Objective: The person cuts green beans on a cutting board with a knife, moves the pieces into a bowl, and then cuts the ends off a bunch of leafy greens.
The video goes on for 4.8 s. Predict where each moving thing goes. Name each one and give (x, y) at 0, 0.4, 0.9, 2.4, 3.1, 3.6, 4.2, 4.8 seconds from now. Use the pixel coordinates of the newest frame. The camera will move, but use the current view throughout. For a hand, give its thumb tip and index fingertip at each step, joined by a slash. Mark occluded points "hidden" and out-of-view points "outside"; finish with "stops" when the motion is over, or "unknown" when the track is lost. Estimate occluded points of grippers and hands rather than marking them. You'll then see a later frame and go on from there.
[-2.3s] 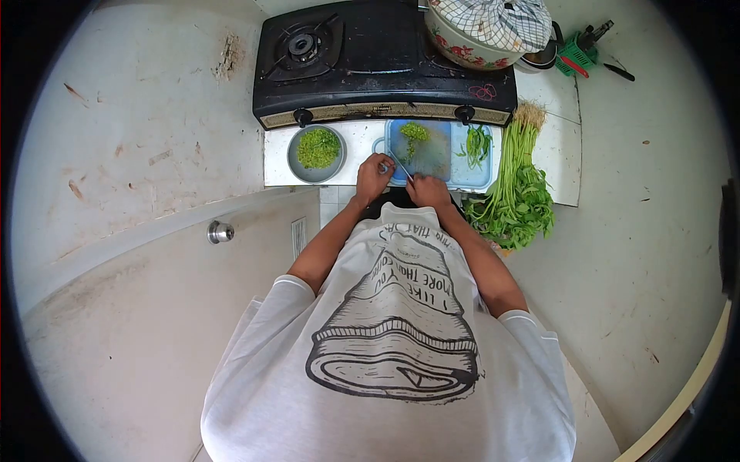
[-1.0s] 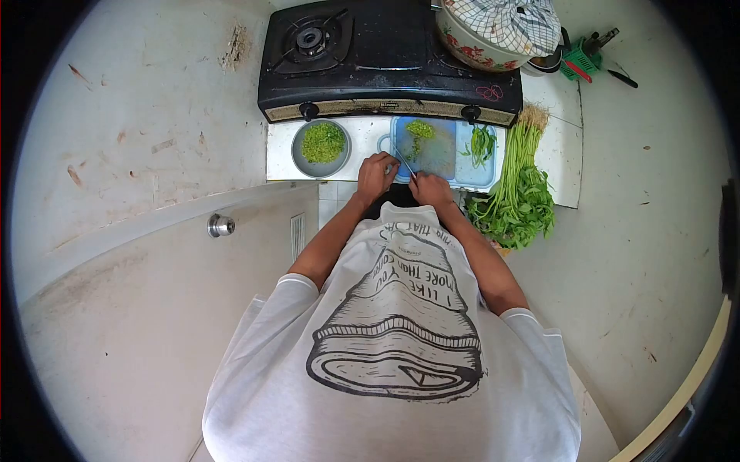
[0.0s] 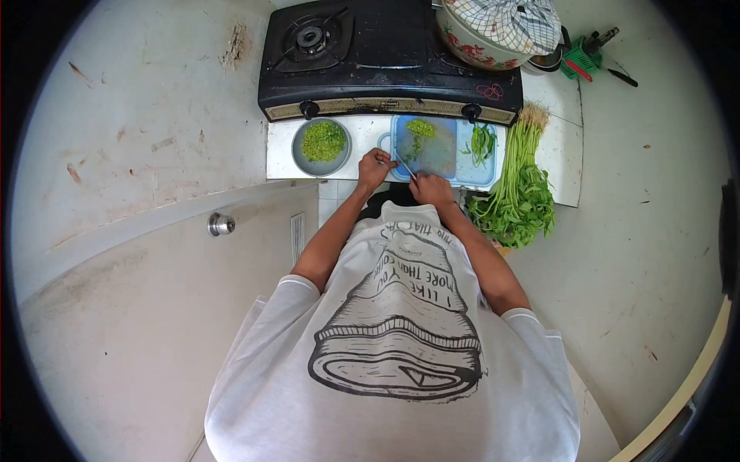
small kitchen knife: (407, 167) (406, 168) (405, 171) (425, 144) (449, 166) (512, 188) (514, 194) (523, 192)
left hand: (398, 165)/(388, 160) (397, 164)/(388, 160) (396, 164)/(388, 160) (408, 147)/(421, 132) (419, 143)/(424, 132) (471, 152)/(479, 152) (466, 154)/(477, 153) (468, 149)/(474, 146)
right hand: (411, 182)/(421, 182) (410, 181)/(420, 182) (410, 184)/(419, 183) (434, 160)/(444, 156) (453, 181)/(462, 186) (504, 194)/(499, 202) (508, 200)/(502, 208) (517, 196)/(511, 204)

